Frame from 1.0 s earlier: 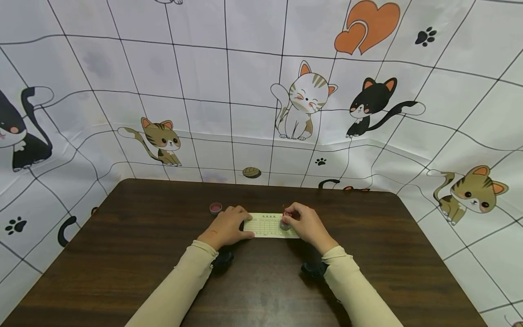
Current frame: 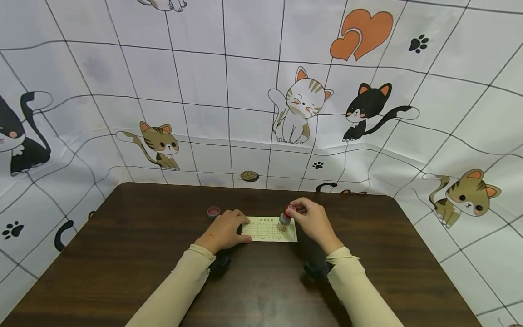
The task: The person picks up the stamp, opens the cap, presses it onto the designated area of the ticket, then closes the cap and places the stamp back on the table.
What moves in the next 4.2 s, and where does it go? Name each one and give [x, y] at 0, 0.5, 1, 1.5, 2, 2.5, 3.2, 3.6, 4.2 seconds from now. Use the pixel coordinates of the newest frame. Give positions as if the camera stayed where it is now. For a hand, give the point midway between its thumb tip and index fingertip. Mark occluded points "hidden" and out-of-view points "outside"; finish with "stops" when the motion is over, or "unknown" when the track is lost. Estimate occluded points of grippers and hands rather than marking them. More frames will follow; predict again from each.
red and gray stamp: [288, 215] [305, 202] [305, 204] [305, 204] [305, 203] [306, 203] [304, 204] [303, 205] [298, 207]
left hand: [249, 229] [249, 229] [249, 229] [249, 228] [239, 208] [218, 204] [213, 211] [215, 212] [222, 209]
right hand: [284, 209] [308, 198] [309, 201] [309, 201] [309, 201] [309, 201] [308, 202] [307, 202] [301, 205]

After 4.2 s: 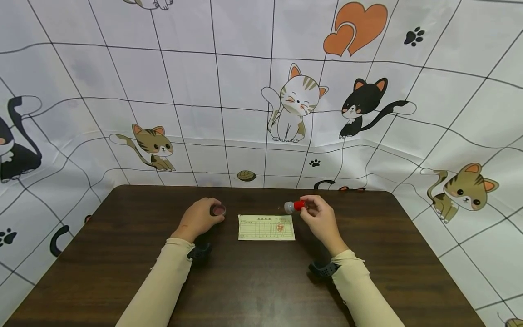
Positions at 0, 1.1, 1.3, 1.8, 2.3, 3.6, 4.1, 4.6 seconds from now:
red and gray stamp: [295, 206] [288, 203] [287, 204] [282, 205] [278, 206] [271, 209] stops
round gray stamp cap: [219, 210] [234, 206] [237, 208] [248, 213] [252, 212] [255, 210] stops
left hand: [219, 209] [235, 208] [238, 208] [247, 215] [252, 212] stops
right hand: [298, 203] [291, 202] [291, 203] [287, 203] [282, 206] [276, 209] stops

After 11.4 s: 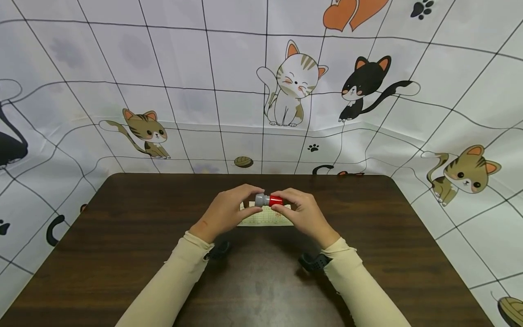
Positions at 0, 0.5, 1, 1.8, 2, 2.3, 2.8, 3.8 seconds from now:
red and gray stamp: [271, 200] [273, 202] [275, 197] [292, 192] [293, 191] [296, 190] [299, 187] [301, 181]
round gray stamp cap: [259, 200] [261, 201] [263, 198] [281, 191] [283, 190] [286, 190] [289, 187] [293, 185]
left hand: [259, 201] [261, 203] [263, 200] [249, 208] [250, 211] [251, 212] stops
right hand: [268, 203] [269, 204] [273, 198] [289, 192] [291, 191] [293, 190] [297, 187] [298, 180]

